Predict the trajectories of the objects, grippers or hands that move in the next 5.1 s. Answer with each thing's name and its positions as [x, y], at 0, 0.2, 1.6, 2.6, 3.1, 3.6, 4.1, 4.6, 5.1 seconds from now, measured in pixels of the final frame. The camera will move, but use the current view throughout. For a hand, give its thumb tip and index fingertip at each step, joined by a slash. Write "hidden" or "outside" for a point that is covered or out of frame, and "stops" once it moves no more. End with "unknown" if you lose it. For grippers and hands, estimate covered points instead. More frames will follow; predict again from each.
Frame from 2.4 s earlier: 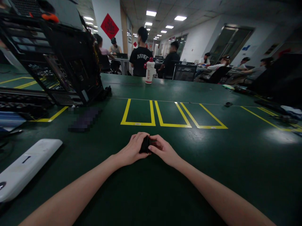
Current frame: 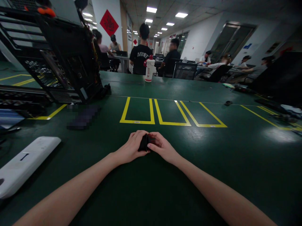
right hand: [149, 145]/[148, 137] [150, 152]/[149, 139] [150, 150]/[150, 139] [148, 147]/[147, 139] [148, 144]/[146, 138] [148, 144]/[147, 137] [149, 145]/[148, 140] [149, 148]/[147, 139] [149, 145]/[146, 138]

